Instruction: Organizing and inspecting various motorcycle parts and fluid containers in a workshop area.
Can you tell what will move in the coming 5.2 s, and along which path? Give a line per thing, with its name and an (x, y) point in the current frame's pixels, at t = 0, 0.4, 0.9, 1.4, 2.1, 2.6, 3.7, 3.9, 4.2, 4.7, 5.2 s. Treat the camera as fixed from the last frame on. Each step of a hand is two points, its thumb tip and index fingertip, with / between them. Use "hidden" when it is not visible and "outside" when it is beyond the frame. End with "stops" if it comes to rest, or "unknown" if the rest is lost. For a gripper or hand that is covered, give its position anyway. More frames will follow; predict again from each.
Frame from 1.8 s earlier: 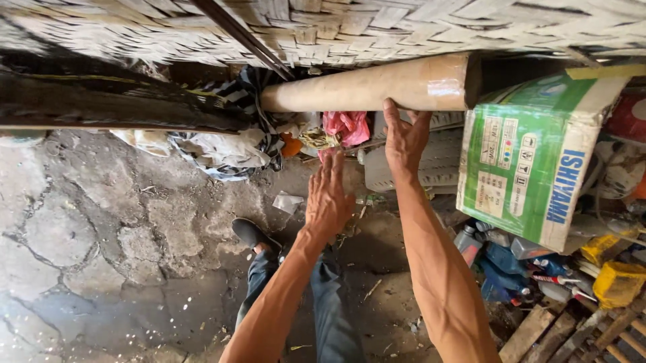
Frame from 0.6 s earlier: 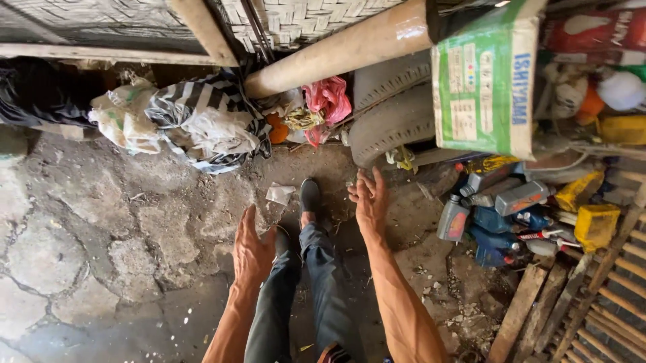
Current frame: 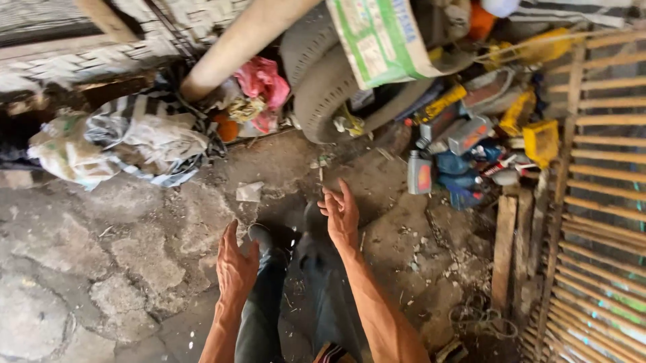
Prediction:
left hand: (254, 242)/(232, 222) (292, 237)/(274, 219) (360, 253)/(343, 236) (423, 256)/(419, 253) (457, 238)/(451, 233) (488, 233)/(482, 229) (526, 223)/(522, 218) (503, 190)/(501, 186) (482, 161)/(480, 152) (462, 151)/(450, 135) (471, 152)/(455, 142)
right hand: (329, 195)/(340, 179) (364, 210)/(372, 195) (423, 236)/(421, 221) (475, 256)/(471, 244) (505, 259)/(501, 253) (524, 272)/(520, 267) (541, 264)/(536, 259) (532, 246)/(529, 241) (511, 219)/(507, 217) (508, 186)/(502, 187) (500, 178)/(494, 176)

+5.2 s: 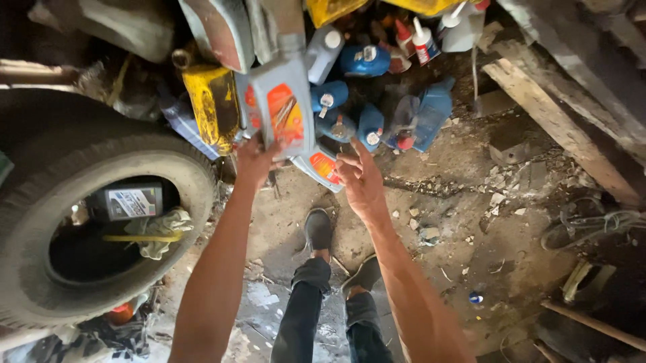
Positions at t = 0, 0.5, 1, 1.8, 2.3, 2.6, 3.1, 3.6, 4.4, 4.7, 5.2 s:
grey oil bottle with orange label: (283, 104) (384, 193) (525, 276) outside outside outside outside outside outside outside outside
left hand: (285, 141)/(269, 129) (350, 219)/(344, 187) (465, 258)/(455, 231) outside/(637, 332) outside outside outside outside outside outside outside
right hand: (341, 162)/(355, 139) (431, 185)/(449, 146) (604, 305)/(627, 273) outside outside outside outside outside outside outside outside

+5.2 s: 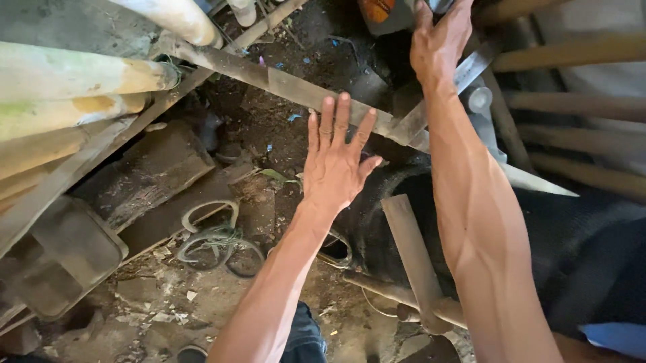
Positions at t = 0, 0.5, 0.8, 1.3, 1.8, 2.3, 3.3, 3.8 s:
grey oil bottle with orange label: (392, 13) (394, 12) (388, 28) (388, 28) (388, 28) (388, 28) hidden hidden
left hand: (380, 157)/(372, 107) (376, 164)/(373, 109) (375, 170)/(374, 110) (331, 186)/(329, 149) (216, 346)/(216, 333) outside outside outside
right hand: (421, 3)/outside (413, 22)/outside (419, 33)/outside (383, 137)/(417, 101) (260, 301)/(276, 256) outside outside outside

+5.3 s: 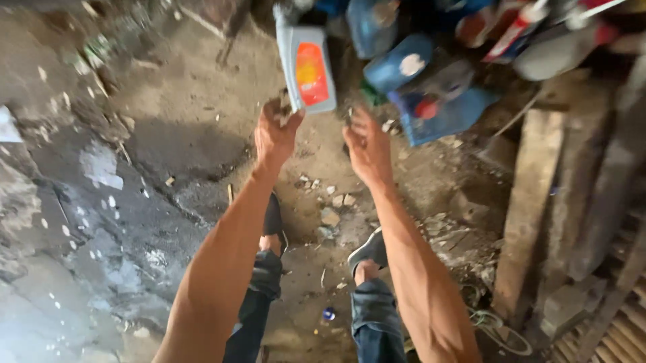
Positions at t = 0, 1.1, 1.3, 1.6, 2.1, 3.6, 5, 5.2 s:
grey oil bottle with orange-yellow label: (306, 67) (304, 104) (312, 120) (348, 164) (473, 292) hidden outside outside
left hand: (300, 114)/(277, 101) (314, 131)/(304, 132) (320, 162)/(303, 150) (341, 210)/(313, 178) (389, 284)/(391, 240) unknown
right hand: (344, 130)/(357, 108) (340, 136)/(350, 114) (348, 157)/(359, 132) (401, 209)/(421, 159) outside/(641, 291) unknown

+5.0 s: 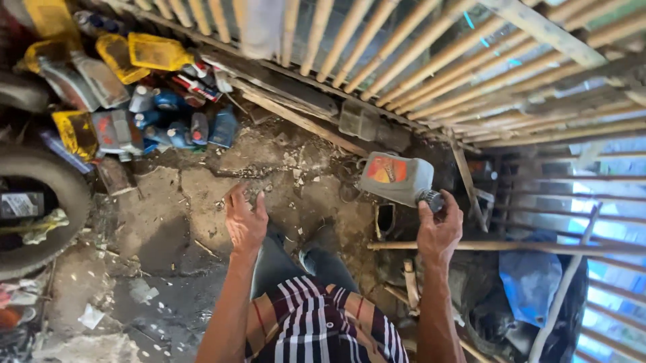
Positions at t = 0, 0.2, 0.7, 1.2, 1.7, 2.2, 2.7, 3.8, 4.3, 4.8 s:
grey oil bottle with orange-yellow label: (399, 178) (435, 195) (481, 224) (497, 222) (512, 215) (540, 204) (543, 180) hidden hidden hidden
left hand: (262, 194)/(245, 183) (291, 200)/(276, 189) (343, 199)/(334, 184) (381, 185)/(383, 164) (430, 199)/(438, 179) (468, 205)/(478, 189) (471, 194)/(476, 182) (451, 174)/(468, 172) stops
right hand: (422, 205)/(443, 192) (459, 222)/(479, 213) (493, 250)/(516, 245) (499, 248)/(523, 249) (511, 239)/(535, 239) (539, 224)/(556, 222) (540, 197)/(556, 192) unknown

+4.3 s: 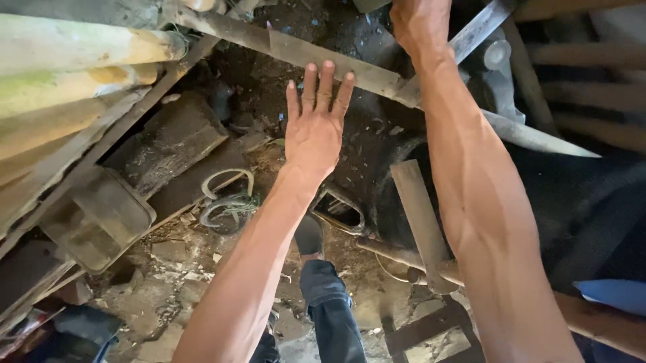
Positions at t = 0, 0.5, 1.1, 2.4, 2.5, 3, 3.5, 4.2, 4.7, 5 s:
left hand: (326, 119)/(348, 73) (324, 120)/(347, 72) (297, 203)/(267, 157) outside outside outside outside outside outside outside

